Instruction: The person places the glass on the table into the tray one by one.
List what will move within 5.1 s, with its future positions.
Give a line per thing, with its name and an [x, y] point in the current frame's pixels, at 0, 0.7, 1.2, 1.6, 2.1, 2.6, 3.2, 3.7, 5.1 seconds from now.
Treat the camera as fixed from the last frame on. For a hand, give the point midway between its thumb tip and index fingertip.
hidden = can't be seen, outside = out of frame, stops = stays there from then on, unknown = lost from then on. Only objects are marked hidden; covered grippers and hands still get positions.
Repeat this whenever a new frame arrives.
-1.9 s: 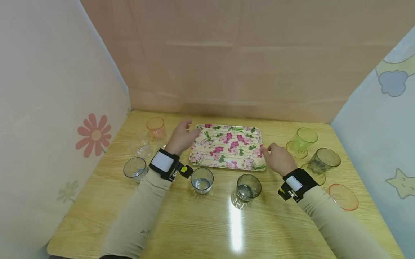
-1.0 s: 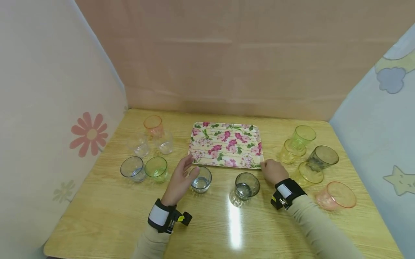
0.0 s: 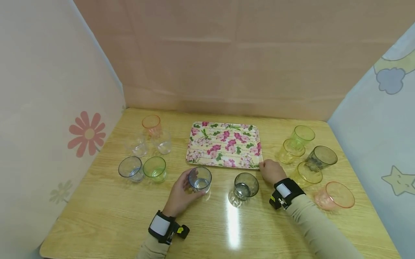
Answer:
blue translucent glass: [200, 180] [202, 146] [202, 139] [201, 136] [203, 134] [203, 130] [201, 126] [201, 124] [199, 122]
left hand: [203, 182] [204, 147] [204, 138] [203, 135] [205, 133] [205, 131] [202, 125] [202, 123] [199, 118]

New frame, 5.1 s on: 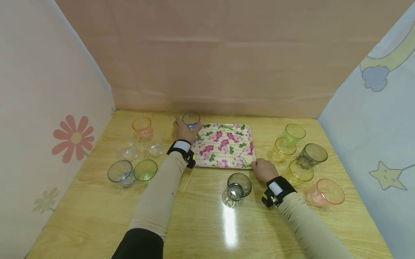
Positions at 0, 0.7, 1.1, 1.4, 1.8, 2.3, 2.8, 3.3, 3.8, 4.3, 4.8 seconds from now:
dark gray translucent glass: [238, 187] [238, 187] [238, 187] [238, 187] [239, 187] [240, 188] [238, 178] [213, 150] [193, 141] [190, 138] [189, 137]
left hand: [191, 119] [205, 130] [227, 171] [241, 184] [243, 187] [246, 190] [244, 181] [218, 151] [195, 140] [192, 138] [191, 137]

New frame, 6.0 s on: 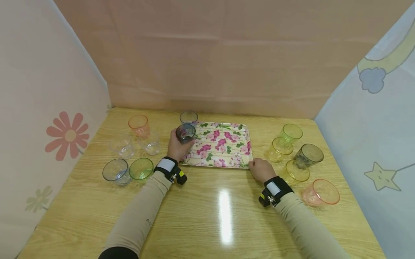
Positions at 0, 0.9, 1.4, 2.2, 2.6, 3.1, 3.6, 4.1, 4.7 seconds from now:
blue translucent glass: [117, 172] [117, 172] [117, 172] [117, 172] [117, 172] [117, 172] [117, 171] [98, 165] [129, 154]
left hand: [188, 134] [185, 134] [184, 137] [112, 147] [88, 165] [103, 173] [116, 170] [97, 166] [128, 154]

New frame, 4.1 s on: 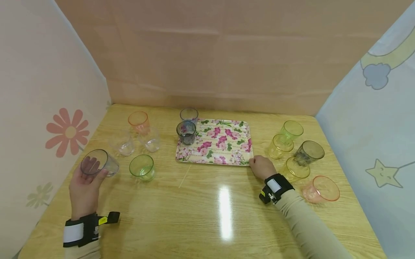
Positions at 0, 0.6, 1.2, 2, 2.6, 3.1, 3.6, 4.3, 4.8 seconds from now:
blue translucent glass: [99, 163] [129, 152] [172, 151] [183, 148] stops
left hand: [98, 164] [129, 153] [175, 153] [185, 147] stops

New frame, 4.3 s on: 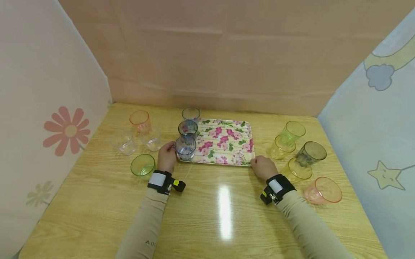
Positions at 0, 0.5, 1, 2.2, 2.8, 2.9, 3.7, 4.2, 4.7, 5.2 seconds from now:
pink translucent glass: [324, 192] [324, 192] [324, 192] [324, 192] [324, 192] [324, 192] [324, 192] [323, 192] [342, 190] [336, 162]

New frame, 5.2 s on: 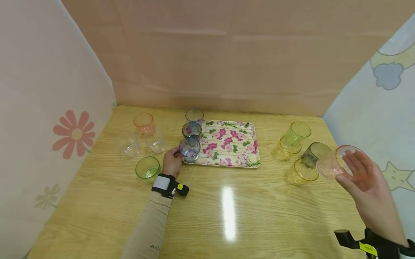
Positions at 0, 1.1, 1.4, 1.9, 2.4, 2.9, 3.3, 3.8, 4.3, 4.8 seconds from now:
pink translucent glass: [344, 163] [250, 136] [239, 135] [227, 133] [220, 131] [216, 126] [214, 122] stops
right hand: [353, 164] [256, 134] [244, 134] [231, 133] [224, 130] [221, 124] [219, 121] [217, 119] stops

